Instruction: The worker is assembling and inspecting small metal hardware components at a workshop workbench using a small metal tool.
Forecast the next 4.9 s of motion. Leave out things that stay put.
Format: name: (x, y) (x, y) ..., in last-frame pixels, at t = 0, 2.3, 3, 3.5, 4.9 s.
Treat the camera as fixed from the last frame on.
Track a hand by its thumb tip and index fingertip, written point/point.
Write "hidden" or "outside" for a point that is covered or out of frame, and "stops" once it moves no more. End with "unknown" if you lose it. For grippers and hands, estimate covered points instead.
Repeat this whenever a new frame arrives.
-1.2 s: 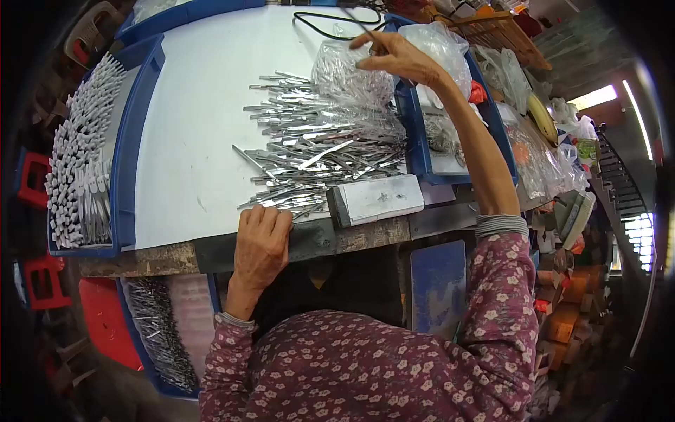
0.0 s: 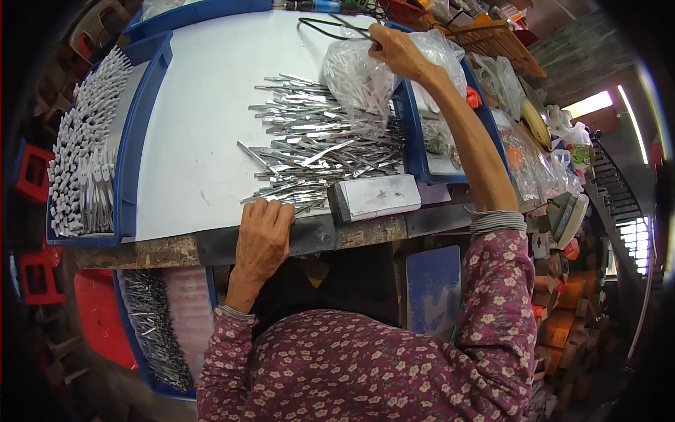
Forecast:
dark-handled screwdriver-like tool: (365, 35) (486, 112) (444, 143) (456, 130) (454, 139)
clear plastic bag of small white parts: (359, 76) (446, 132) stops
right hand: (370, 47)/(381, 41) (474, 112)/(478, 119) (446, 154)/(447, 144) (453, 138)/(459, 138) (450, 156)/(450, 148)

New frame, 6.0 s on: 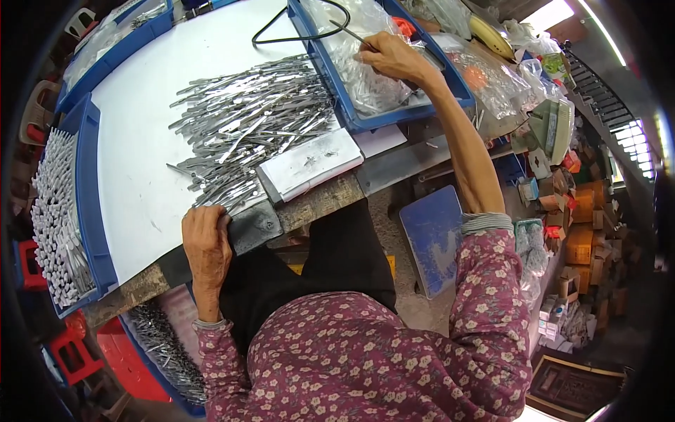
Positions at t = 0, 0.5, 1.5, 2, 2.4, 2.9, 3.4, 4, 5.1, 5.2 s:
dark-handled screwdriver-like tool: (364, 42) (367, 66) (404, 104) (346, 148) (340, 161) (345, 185) (339, 238) (336, 220) (315, 125) (312, 130)
clear plastic bag of small white parts: (376, 76) (358, 75) stops
thin silver metal strip: hidden hidden (239, 201) (306, 209) (307, 213) (296, 217) (287, 223) (289, 209) (289, 175) (288, 177)
small white plastic piece: hidden hidden hidden (307, 167) (303, 200) (309, 207) (292, 220) (291, 207) hidden hidden
left hand: (223, 218)/(221, 214) (219, 221)/(218, 216) (227, 217)/(226, 210) (292, 216)/(294, 208) (298, 219)/(298, 211) (294, 222)/(287, 195) (297, 227)/(293, 197) (291, 218)/(295, 185) (281, 179)/(278, 175) (279, 180)/(277, 178)
right hand: (359, 54)/(370, 60) (370, 84)/(377, 76) (376, 97)/(383, 103) (316, 163)/(329, 162) (314, 191)/(326, 187) (322, 210)/(316, 198) (314, 226)/(301, 219) (335, 214)/(305, 211) (281, 149)/(277, 130) (287, 153)/(286, 135)

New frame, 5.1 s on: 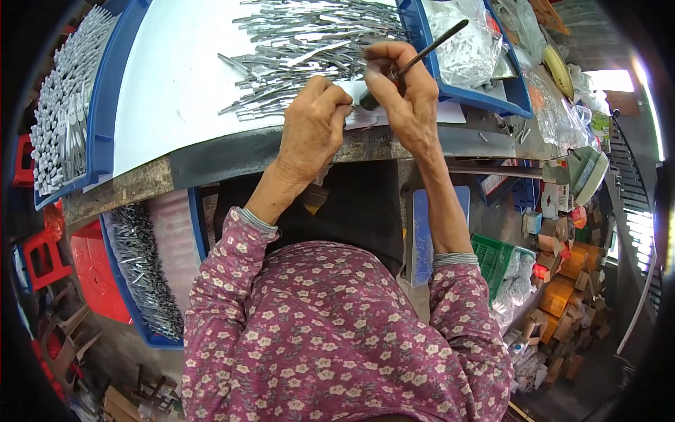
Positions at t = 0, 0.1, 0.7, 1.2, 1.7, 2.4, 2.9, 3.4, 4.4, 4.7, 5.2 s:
dark-handled screwdriver-like tool: (409, 65) (406, 69) (443, 83) (471, 96) (492, 70) (451, 53) (459, 44) (456, 41) (443, 58) (444, 42) (455, 54)
thin silver metal strip: (354, 105) (353, 107) (357, 107) (361, 103) (358, 102) (250, 196) (173, 223) hidden hidden hidden hidden
blue bin with pink liner and metal strips: (153, 266) (153, 266) (153, 266) (153, 266) (153, 266) (153, 266) (153, 266) (153, 266) (164, 275) stops
left hand: (344, 106)/(344, 101) (342, 107)/(341, 103) (348, 106)/(344, 106) (343, 107)/(341, 104) (342, 106)/(343, 102) (242, 209)/(237, 204) (182, 234)/(178, 228) (181, 184)/(173, 181) (203, 231)/(189, 225) (200, 222)/(186, 215) (225, 86)/(236, 68)
right hand: (367, 73)/(367, 55) (371, 80)/(375, 63) (403, 84)/(408, 76) (435, 83)/(437, 82) (476, 80)/(477, 72) (467, 65)/(460, 52) (462, 58)/(460, 50) (459, 55)/(457, 49) (444, 64)/(444, 56) (445, 49)/(449, 44) (459, 53)/(462, 39)

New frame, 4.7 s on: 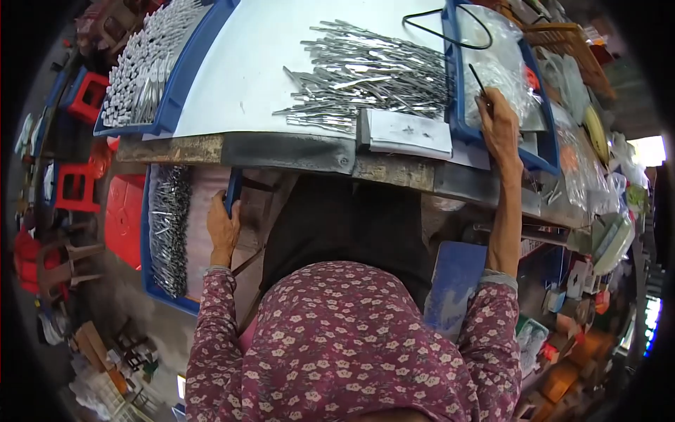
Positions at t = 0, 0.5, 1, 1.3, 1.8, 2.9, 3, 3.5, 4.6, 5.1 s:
dark-handled screwdriver-like tool: (483, 92) (491, 104) (521, 126) (513, 133) (495, 134) (425, 201) (419, 204) (416, 208) hidden (436, 117)
thin silver metal strip: hidden hidden hidden (327, 72) (392, 138) (397, 154) (392, 155) (391, 158) (398, 135) (391, 137)
small white plastic piece: hidden hidden hidden (478, 125) (452, 128) (400, 150) (396, 153) (394, 157) hidden hidden
left hand: (235, 201)/(225, 191) (289, 92)/(300, 79) (293, 85)/(300, 76) (315, 76)/(324, 66) (369, 138)/(388, 130) (391, 138)/(397, 123) (388, 137)/(394, 124) (390, 138)/(395, 129) (384, 133)/(381, 129) (384, 138)/(383, 135)
right hand: (483, 99)/(487, 94) (494, 104)/(498, 89) (492, 122)/(494, 101) (485, 128)/(476, 115) (449, 133)/(447, 119) (421, 167)/(418, 152) (421, 177)/(414, 155) (422, 184)/(410, 161) (431, 133)/(415, 119) (409, 127)/(410, 112)

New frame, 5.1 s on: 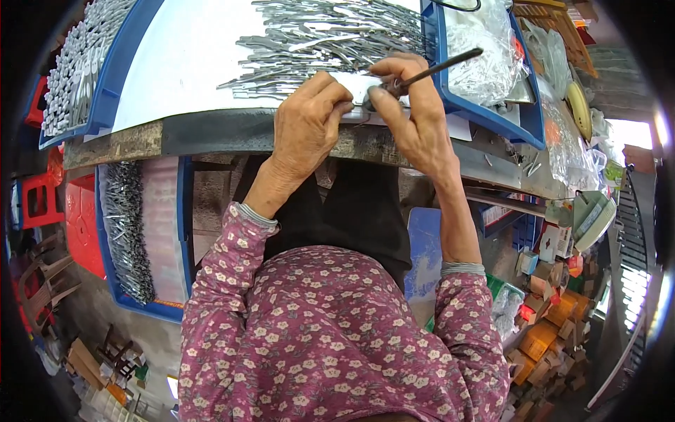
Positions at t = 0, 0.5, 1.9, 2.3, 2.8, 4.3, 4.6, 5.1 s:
dark-handled screwdriver-like tool: (411, 80) (436, 83) (504, 140) (507, 129) (473, 149) (502, 152) (509, 87) (484, 65)
thin silver metal strip: (355, 104) (360, 105) (275, 132) (208, 172) (219, 166) hidden hidden hidden
left hand: (347, 106)/(345, 102) (346, 105)/(346, 102) (257, 136)/(258, 126) (197, 159)/(199, 158) (211, 173)/(207, 164) (167, 164)/(162, 150) (163, 166)/(160, 159) (168, 164)/(165, 154)
right hand: (378, 92)/(379, 75) (389, 89)/(399, 75) (503, 129)/(489, 125) (513, 127)/(496, 125) (498, 131)/(481, 130) (487, 148)/(475, 141) (494, 96)/(488, 89) (459, 64)/(451, 47)

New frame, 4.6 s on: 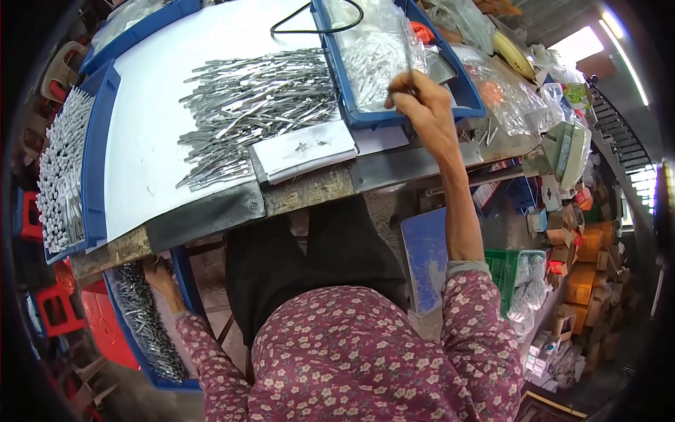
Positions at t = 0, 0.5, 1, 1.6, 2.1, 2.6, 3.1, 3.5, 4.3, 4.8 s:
dark-handled screwdriver-like tool: (410, 79) (383, 69) (360, 63) (383, 57) (384, 66) (369, 114) (333, 214) (330, 219) (341, 232) (343, 223)
thin silver metal strip: hidden hidden hidden hidden (207, 168) (256, 165) (288, 204) (286, 220) (293, 221) (297, 213)
small white plastic piece: hidden hidden hidden hidden hidden (337, 129) (299, 200) (293, 216) (299, 218) (302, 210)
left hand: (158, 256)/(155, 250) (159, 254)/(154, 247) (200, 181)/(197, 168) (197, 174)/(194, 164) (199, 173)/(197, 168) (242, 177)/(240, 171) (291, 205)/(294, 172) (301, 222)/(307, 187) (322, 235)/(319, 184) (327, 220)/(323, 167)
right hand: (399, 95)/(393, 91) (368, 78)/(354, 65) (361, 76)/(362, 67) (360, 70)/(368, 66) (356, 93)/(363, 73) (335, 145)/(338, 121) (333, 201)/(313, 195) (328, 218)/(308, 212) (329, 224)/(313, 215) (340, 216)/(316, 207)

